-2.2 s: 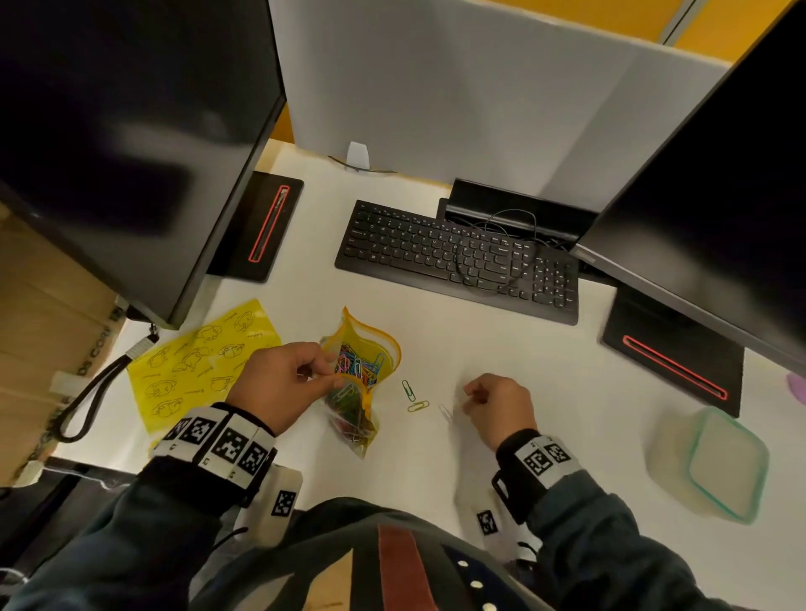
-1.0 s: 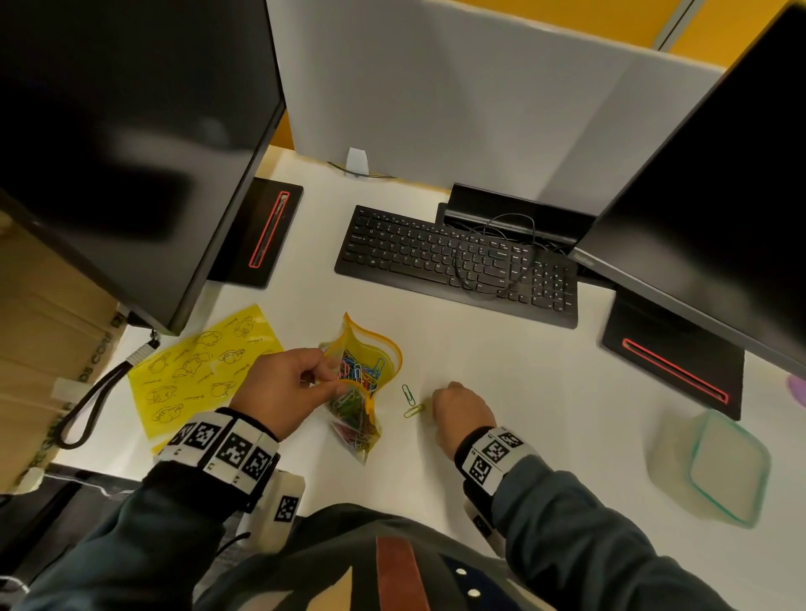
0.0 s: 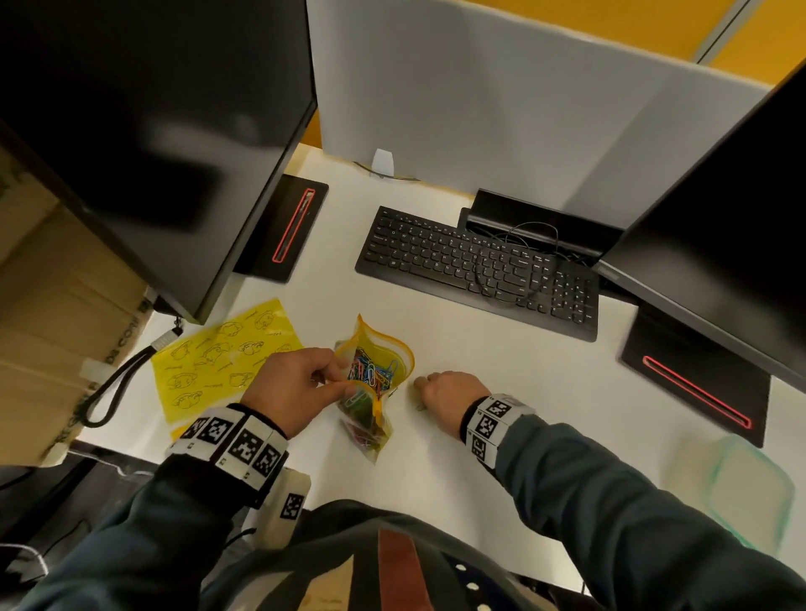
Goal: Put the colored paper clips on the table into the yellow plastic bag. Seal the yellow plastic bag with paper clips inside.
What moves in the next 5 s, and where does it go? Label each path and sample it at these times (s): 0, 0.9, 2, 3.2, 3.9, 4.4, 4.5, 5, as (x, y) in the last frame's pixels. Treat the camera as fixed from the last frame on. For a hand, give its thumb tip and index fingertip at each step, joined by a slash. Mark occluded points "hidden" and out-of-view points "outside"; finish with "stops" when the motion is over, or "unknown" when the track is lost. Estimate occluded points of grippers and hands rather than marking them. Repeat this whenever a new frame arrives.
yellow zip bag of paper clips: (371, 384) (334, 377) (341, 377) (351, 384) (367, 386) (369, 383) (374, 383) (413, 403)
left hand: (353, 389)/(337, 390) (309, 379)/(294, 381) (320, 383)/(307, 382) (339, 381)/(324, 386) (354, 390)/(338, 394) (357, 383)/(350, 383) (363, 380)/(360, 379) (418, 410)/(417, 404)
right hand: (440, 397)/(426, 385) (380, 377)/(379, 371) (414, 402)/(406, 397) (426, 355)/(439, 354) (406, 410)/(408, 406) (427, 341)/(424, 343) (399, 334)/(394, 336) (439, 390)/(426, 367)

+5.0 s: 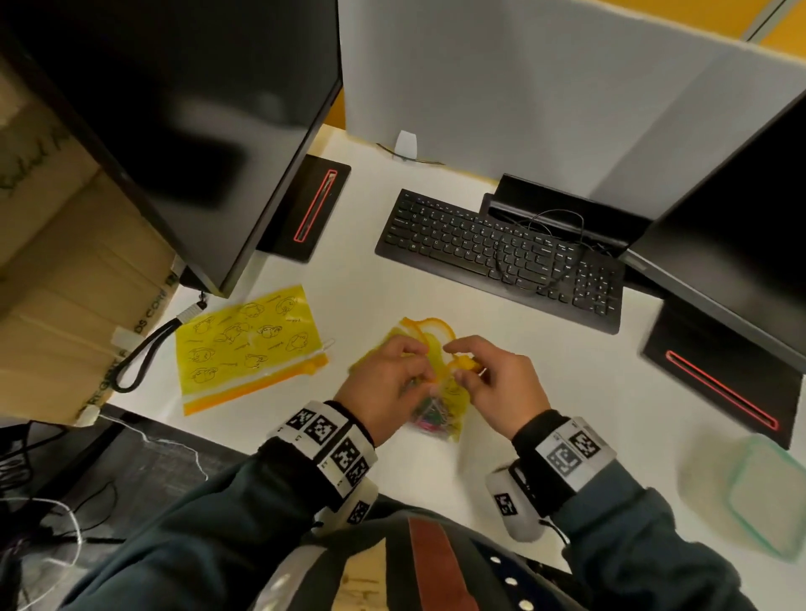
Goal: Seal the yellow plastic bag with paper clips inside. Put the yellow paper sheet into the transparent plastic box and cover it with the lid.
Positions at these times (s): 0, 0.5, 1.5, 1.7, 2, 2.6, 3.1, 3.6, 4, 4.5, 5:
yellow zip bag of paper clips: (431, 384) (475, 388) (454, 385) (465, 384) (467, 382) (451, 375) (460, 372) (512, 395) (506, 353) (514, 299) (511, 298)
flat yellow printed sheet pouch: (249, 346) (249, 346) (249, 346) (249, 346) (249, 346) (326, 308) (350, 311) stops
left hand: (435, 390)/(434, 385) (410, 376)/(408, 333) (386, 348)/(391, 336) (440, 301)/(450, 294) (447, 341)/(459, 320) (383, 366)/(393, 331) (519, 374)/(520, 343) (508, 379)/(494, 384) (443, 315)/(440, 314) (459, 360)/(475, 331) (491, 394)/(501, 366)
right hand: (457, 373)/(445, 350) (531, 382)/(531, 376) (519, 382)/(517, 375) (520, 377)/(520, 372) (519, 371)/(518, 367) (520, 365)/(522, 360) (516, 382)/(516, 382) (537, 394)/(539, 399) (578, 355)/(580, 359) (540, 357)/(539, 356) (700, 473)/(757, 469)

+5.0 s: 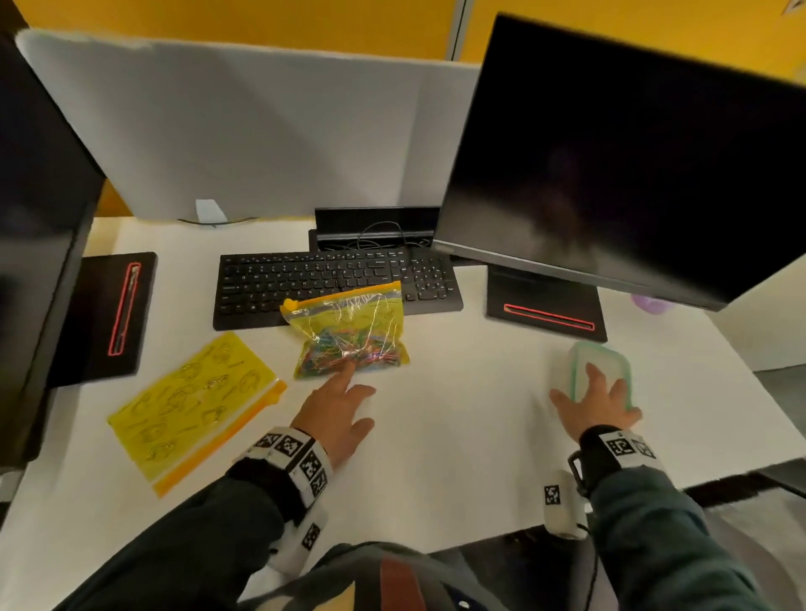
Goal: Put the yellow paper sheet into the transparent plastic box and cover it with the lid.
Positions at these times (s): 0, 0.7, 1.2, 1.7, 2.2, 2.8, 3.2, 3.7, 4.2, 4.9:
flat yellow printed sheet pouch: (195, 411) (195, 411) (195, 411) (195, 411) (195, 411) (182, 388) (165, 386) (266, 374) (322, 359) (330, 410)
transparent plastic box: (596, 382) (368, 420) (343, 434) (337, 443) (320, 430) (316, 449) stops
green-rimmed clear lid: (601, 374) (369, 412) (344, 427) (340, 434) (323, 423) (425, 339) (413, 376) (355, 399) stops
left hand: (373, 416)/(374, 384) (347, 414)/(338, 405) (329, 389)/(295, 395) (317, 433)/(293, 432) (294, 407)/(276, 410) (176, 404)/(174, 382) (148, 371)/(166, 389) (200, 362)/(153, 302) (288, 365)/(290, 335) (323, 404)/(318, 441)
right hand: (554, 393)/(587, 369) (384, 407)/(403, 387) (363, 432)/(394, 445) (341, 379)/(366, 396) (342, 376)/(370, 389) (464, 346)/(460, 353) (429, 357)/(432, 342) (315, 347)/(322, 262) (359, 353)/(356, 337) (340, 448)/(331, 452)

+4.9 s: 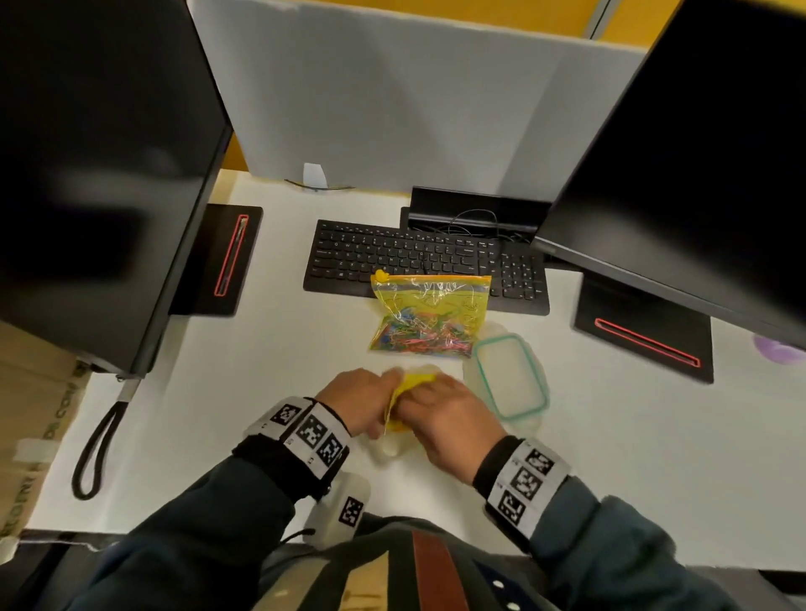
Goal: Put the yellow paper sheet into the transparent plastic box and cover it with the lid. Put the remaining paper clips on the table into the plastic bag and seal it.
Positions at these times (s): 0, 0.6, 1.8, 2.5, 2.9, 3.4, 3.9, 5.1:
yellow zip bag of paper clips: (431, 315) (431, 315) (431, 315) (431, 315) (431, 315) (431, 315) (431, 315) (455, 314)
flat yellow printed sheet pouch: (409, 391) (409, 412) (347, 394) (327, 395) (337, 388) (333, 386) (339, 371) (306, 315)
transparent plastic box: (398, 428) (414, 412) (342, 406) (325, 402) (337, 396) (334, 393) (337, 375) (306, 320)
green-rimmed clear lid: (510, 375) (507, 374) (351, 385) (330, 387) (337, 385) (332, 383) (335, 367) (306, 313)
left hand: (400, 382)/(389, 417) (415, 443)/(387, 432) (340, 443)/(324, 392) (312, 391)/(304, 368) (303, 375)/(300, 378) (298, 373)/(293, 363) (346, 415)/(338, 325) (407, 304)/(406, 309)
right hand: (411, 429)/(400, 431) (479, 418)/(503, 387) (373, 439)/(350, 354) (331, 443)/(324, 362) (339, 442)/(359, 342) (344, 431)/(379, 333) (364, 427)/(375, 338) (401, 297)/(400, 292)

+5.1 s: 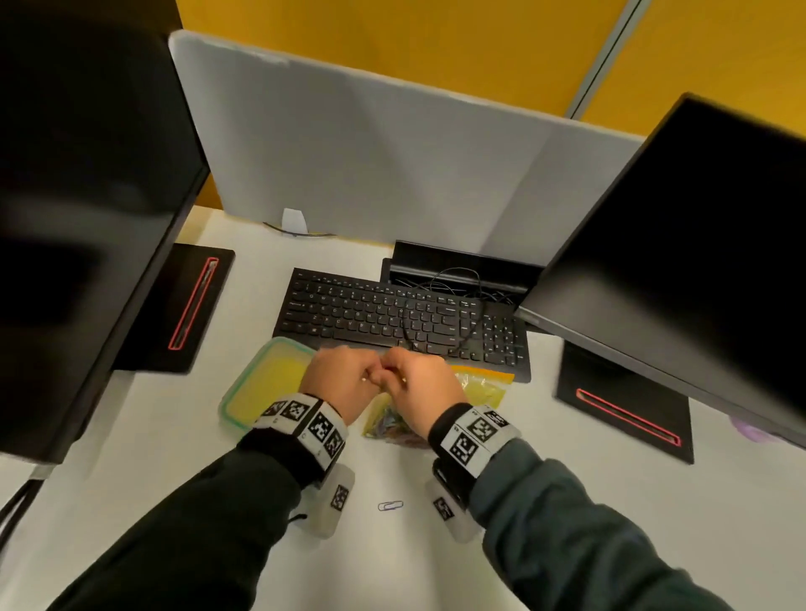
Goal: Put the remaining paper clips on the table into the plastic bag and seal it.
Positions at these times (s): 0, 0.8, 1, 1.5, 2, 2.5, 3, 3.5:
yellow zip bag of paper clips: (435, 403) (402, 411) (404, 408) (405, 405) (389, 420) (384, 422) (382, 426) (389, 422)
blue paper clip: (390, 505) (388, 511) (386, 491) (382, 438) (378, 382) hidden hidden hidden
left hand: (382, 376)/(381, 382) (357, 373)/(360, 371) (360, 375)/(365, 362) (359, 380)/(360, 377) (359, 397)/(362, 392) (352, 395)/(357, 393) (350, 398)/(355, 398) (371, 388)/(373, 377)
right hand: (376, 370)/(375, 362) (385, 517)/(382, 492) (403, 507)/(390, 495) (411, 498)/(380, 468) (390, 370)/(375, 372) (382, 371)/(365, 371) (375, 387)/(359, 392) (429, 383)/(415, 387)

